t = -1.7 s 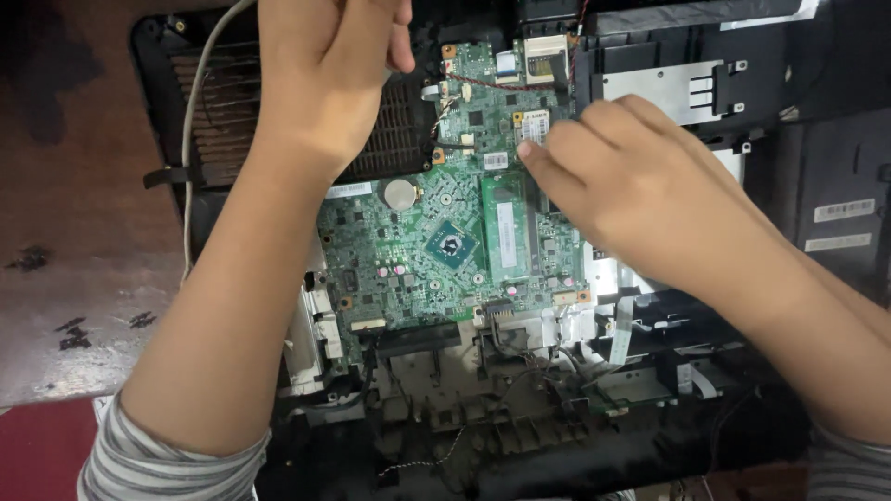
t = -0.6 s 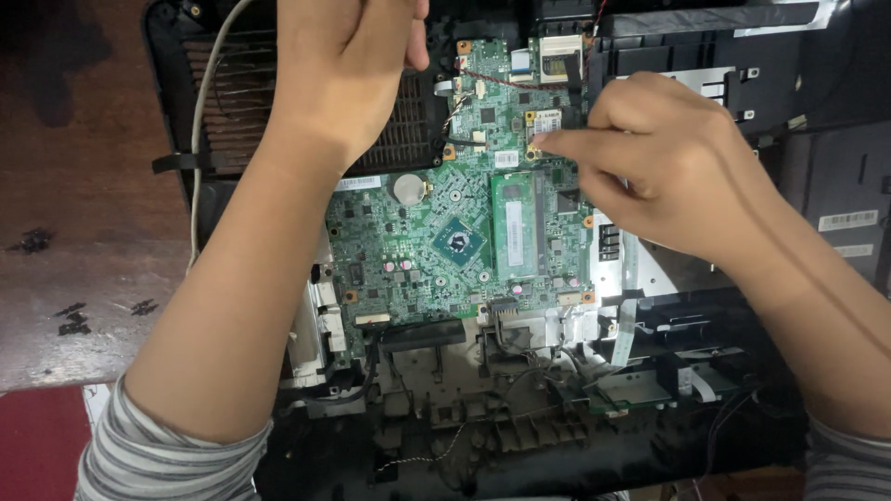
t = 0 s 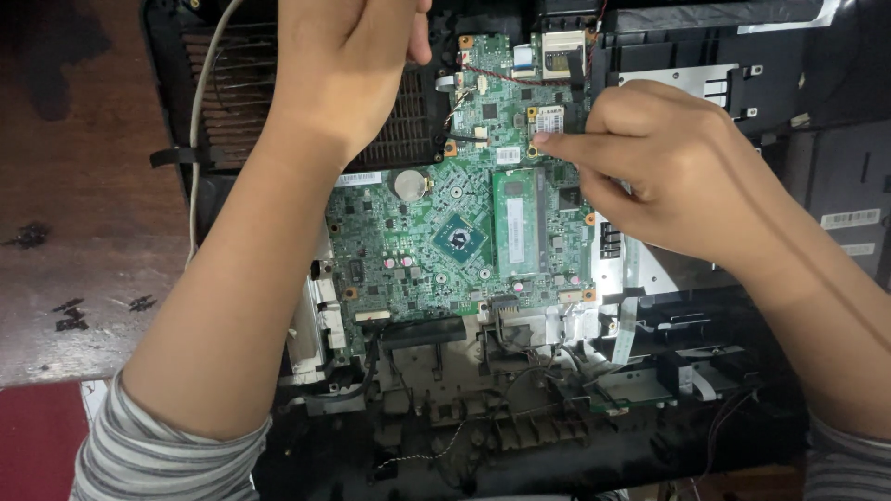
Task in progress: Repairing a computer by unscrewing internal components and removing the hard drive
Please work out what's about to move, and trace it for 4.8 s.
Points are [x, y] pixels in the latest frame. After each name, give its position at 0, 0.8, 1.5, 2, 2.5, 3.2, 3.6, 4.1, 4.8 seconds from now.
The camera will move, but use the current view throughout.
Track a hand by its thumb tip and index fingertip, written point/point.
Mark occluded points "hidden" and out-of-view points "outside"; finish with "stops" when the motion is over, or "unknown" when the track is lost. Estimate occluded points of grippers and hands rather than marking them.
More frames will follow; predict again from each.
screwdriver with clear and red handle: hidden hidden hidden hidden outside outside [604, 112] outside outside
left hand: outside/[416, 38] outside/[414, 54] outside/[426, 18] outside outside outside [648, 157]/[635, 78] [313, 69]/[347, 100] [511, 124]/[527, 121]
right hand: [579, 149]/[543, 142] [543, 136]/[578, 174] [557, 189]/[531, 159] [567, 163]/[542, 153] [582, 194]/[542, 159] [586, 198]/[546, 178] [579, 202]/[579, 221] [662, 49]/[583, 77] [628, 81]/[564, 95]

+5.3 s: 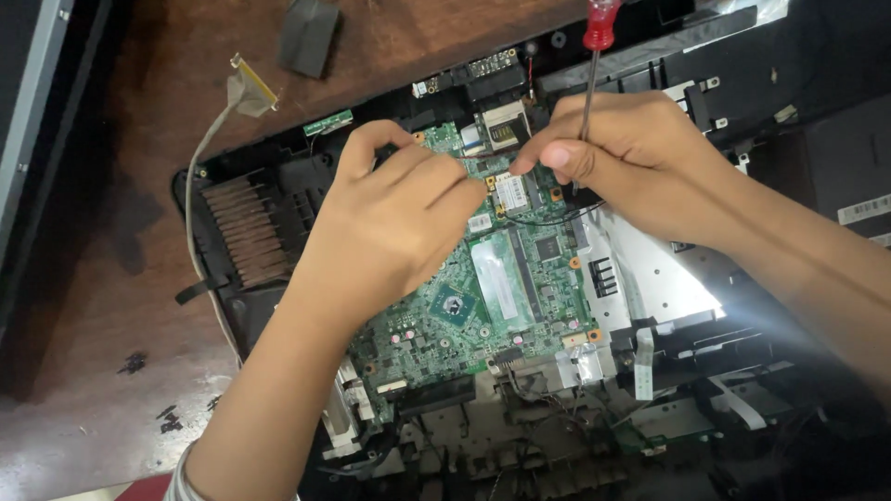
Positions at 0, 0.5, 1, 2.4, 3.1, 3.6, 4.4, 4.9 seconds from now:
screwdriver with clear and red handle: [597, 45] [583, 86] [585, 91] [577, 81] [578, 75] [567, 72] [565, 66] [620, 51]
left hand: [458, 178]/[471, 196] [456, 179]/[454, 190] [427, 168]/[468, 182] [449, 166]/[458, 198] [470, 166]/[463, 204] [462, 137]/[460, 170] [468, 171]/[463, 190] [377, 191]/[432, 167]
right hand: [547, 153]/[515, 169] [530, 160]/[506, 166] [530, 166]/[509, 174] [526, 163]/[507, 171] [529, 168]/[506, 170] [522, 168]/[501, 170] [527, 163]/[503, 169] [591, 79]/[532, 123]

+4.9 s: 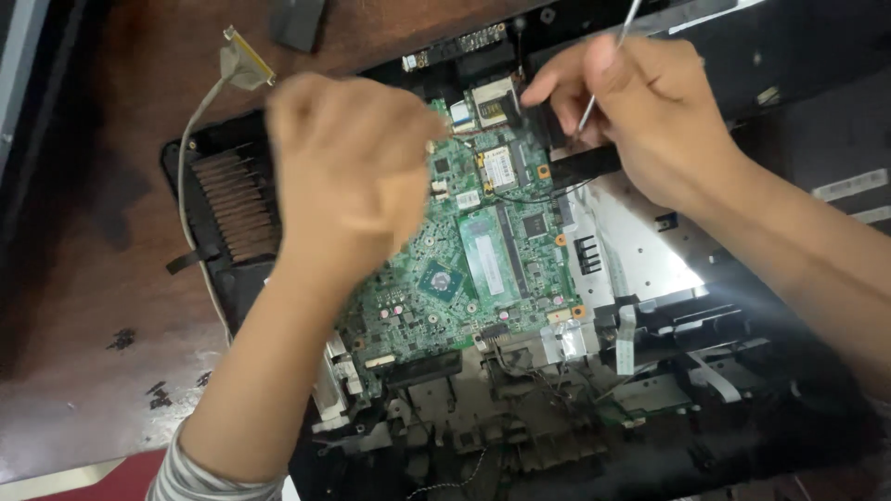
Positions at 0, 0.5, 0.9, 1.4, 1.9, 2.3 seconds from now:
screwdriver with clear and red handle: [624, 31] outside outside [825, 40] [880, 36] outside
left hand: [375, 172]/[431, 149] [491, 199]/[481, 254] [504, 330]/[523, 313] [602, 176]/[602, 153] [573, 136]/[573, 136] [617, 151]/[590, 157]
right hand: [594, 58]/[532, 106] outside [727, 138]/[700, 121] [669, 137]/[667, 139] [704, 119]/[687, 134] [863, 37]/[810, 56]

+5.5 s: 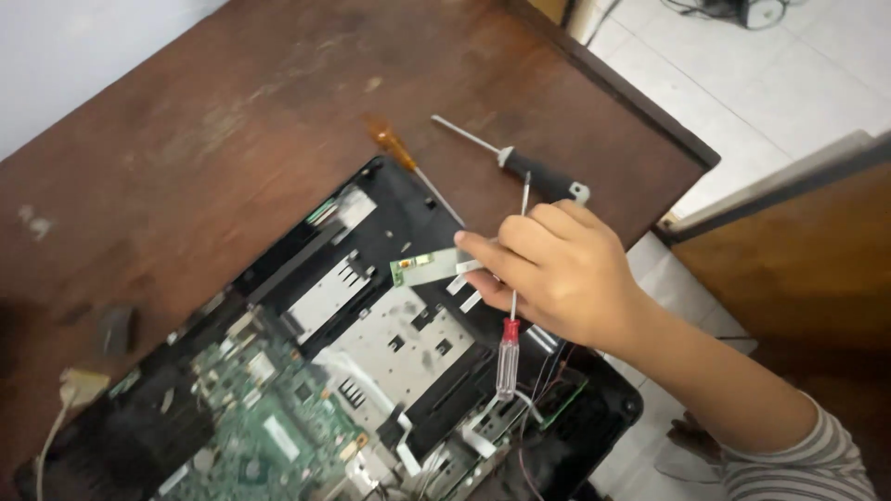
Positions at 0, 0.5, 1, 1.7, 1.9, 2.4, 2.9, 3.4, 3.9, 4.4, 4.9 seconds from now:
screwdriver with clear and red handle: [511, 331] [390, 492] outside outside outside outside outside outside outside outside outside
small narrow circuit board with silver cover: [432, 266] outside outside outside outside outside outside outside outside outside outside
black computer chassis with green motherboard: [334, 424] [334, 424] [334, 424] [334, 424] [329, 434] [332, 424] [298, 453] stops
right hand: [468, 272]/[463, 244] [326, 450]/[304, 429] outside outside outside [338, 498]/[317, 476] outside outside outside outside outside

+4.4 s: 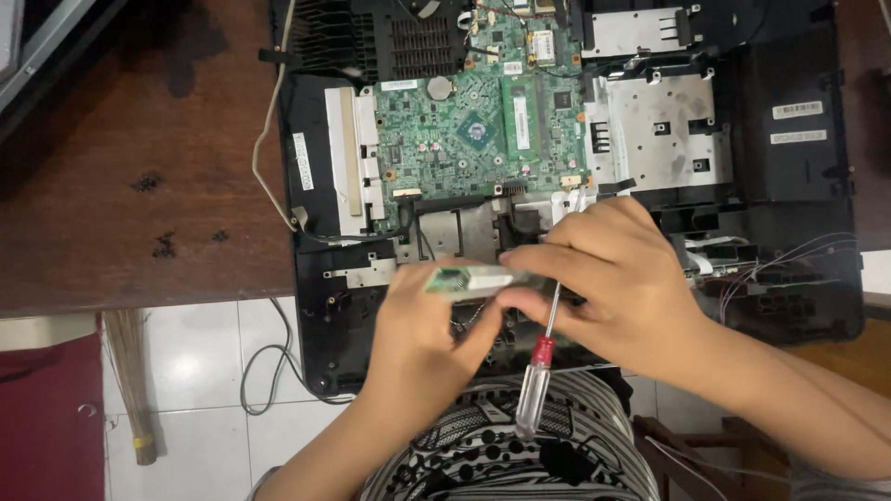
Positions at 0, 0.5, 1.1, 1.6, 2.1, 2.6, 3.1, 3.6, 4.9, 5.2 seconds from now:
screwdriver with clear and red handle: [543, 352] [550, 351] [599, 315] [567, 329] [538, 334] [526, 337] [561, 334] [606, 296] [618, 310] [696, 260]
small narrow circuit board with silver cover: [473, 278] [476, 266] [561, 277] [521, 277] [490, 278] [473, 280] [489, 279] stops
left hand: [500, 300]/[499, 281] [495, 302]/[509, 280] [428, 293]/[456, 274] [406, 308]/[425, 293] [453, 320]/[440, 293] [466, 349]/[461, 324] [459, 334]/[461, 311] [489, 288]/[494, 245] [454, 291]/[468, 276] [477, 316]/[467, 287]
right hand: [505, 299]/[511, 264] [514, 271]/[506, 233] [617, 272]/[592, 252] [540, 296]/[541, 266] [505, 291]/[509, 267] [497, 292]/[506, 264] [529, 291]/[520, 254] [570, 255]/[558, 234] [585, 284]/[569, 238] [629, 218]/[579, 191]

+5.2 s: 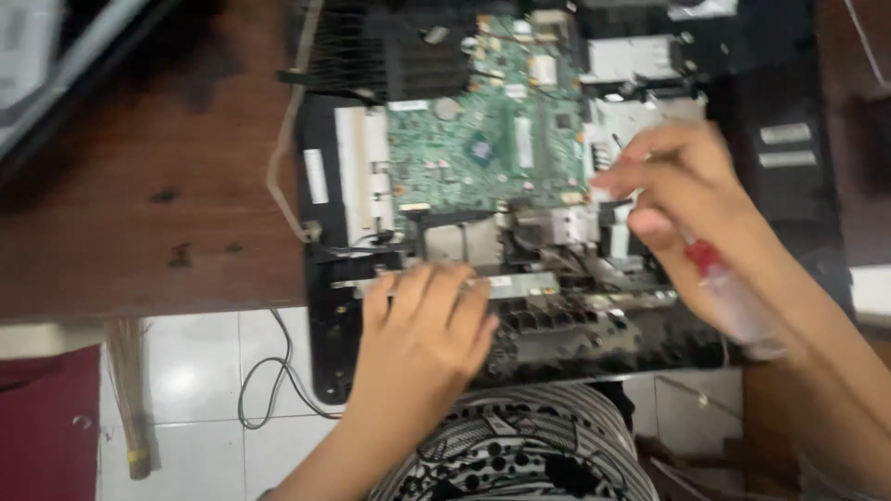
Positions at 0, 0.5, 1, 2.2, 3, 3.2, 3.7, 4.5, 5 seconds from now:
screwdriver with clear and red handle: [704, 259] [339, 199] [243, 207] [647, 248] [680, 279] [635, 251] [525, 257] [503, 275] [484, 291]
left hand: [492, 315]/[483, 287] [296, 328]/[298, 322] [286, 331]/[285, 323] [437, 301]/[425, 294] [489, 296]/[494, 292] [461, 299]/[473, 283] [394, 315]/[400, 295] [404, 319]/[416, 297] [482, 300]/[457, 291]
right hand: [641, 219]/[592, 195] [274, 225]/[278, 251] [206, 229]/[210, 245] [539, 285]/[507, 286] [581, 293]/[542, 293] [546, 278]/[514, 286] [482, 281]/[466, 282] [452, 308]/[453, 299] [465, 297]/[458, 296]

